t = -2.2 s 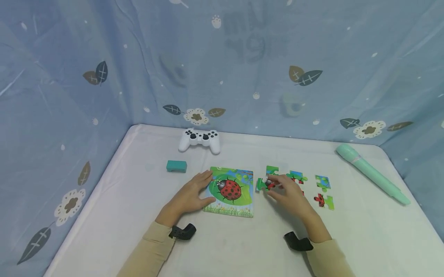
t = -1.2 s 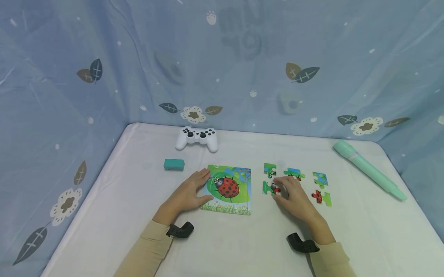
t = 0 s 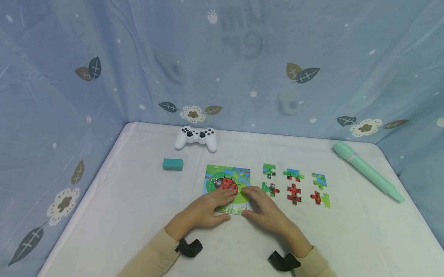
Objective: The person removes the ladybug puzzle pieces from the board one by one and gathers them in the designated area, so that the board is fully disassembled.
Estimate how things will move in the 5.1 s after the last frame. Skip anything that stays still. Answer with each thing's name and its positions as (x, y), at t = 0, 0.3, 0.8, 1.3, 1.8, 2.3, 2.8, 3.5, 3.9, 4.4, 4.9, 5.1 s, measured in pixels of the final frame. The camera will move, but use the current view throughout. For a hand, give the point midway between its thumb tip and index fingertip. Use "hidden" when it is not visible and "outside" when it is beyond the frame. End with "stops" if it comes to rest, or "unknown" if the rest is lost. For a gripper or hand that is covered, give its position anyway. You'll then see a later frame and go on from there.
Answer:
light green corner puzzle piece with grass: (241, 206) (241, 206) (240, 202) (241, 203) (242, 199) (267, 198) (310, 213) (323, 220) stops
left hand: (234, 207) (234, 208) (233, 207) (233, 208) (234, 207) (234, 207) (234, 207) (234, 207) (234, 208) (225, 203) (220, 202) (219, 202)
right hand: (243, 202) (241, 202) (240, 203) (241, 202) (245, 198) (271, 199) (312, 213) (326, 220) (327, 218) (305, 211) (250, 203) (234, 203)

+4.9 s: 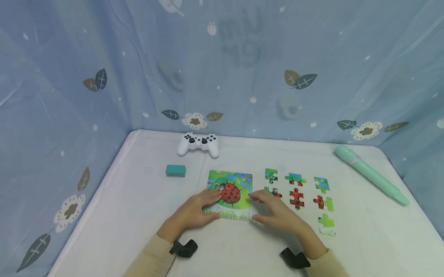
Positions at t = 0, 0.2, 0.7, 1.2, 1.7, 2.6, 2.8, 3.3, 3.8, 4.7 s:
edge puzzle piece with ladybug legs and grass: (228, 212) (228, 212) (229, 210) (229, 208) (236, 202) (292, 213) (297, 217) stops
right hand: (252, 207) (237, 208) (233, 209) (233, 208) (241, 203) (297, 215) (301, 219) (303, 222) (303, 219) (246, 206)

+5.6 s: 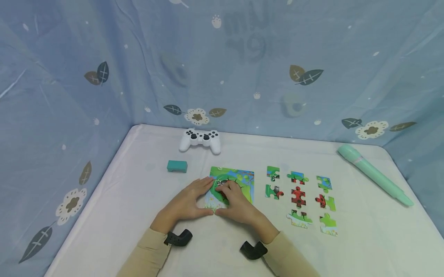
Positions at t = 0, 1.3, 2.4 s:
green corner puzzle piece with leaf and grass: (212, 202) (239, 195) (271, 212)
right hand: (216, 202) (242, 194) (273, 213)

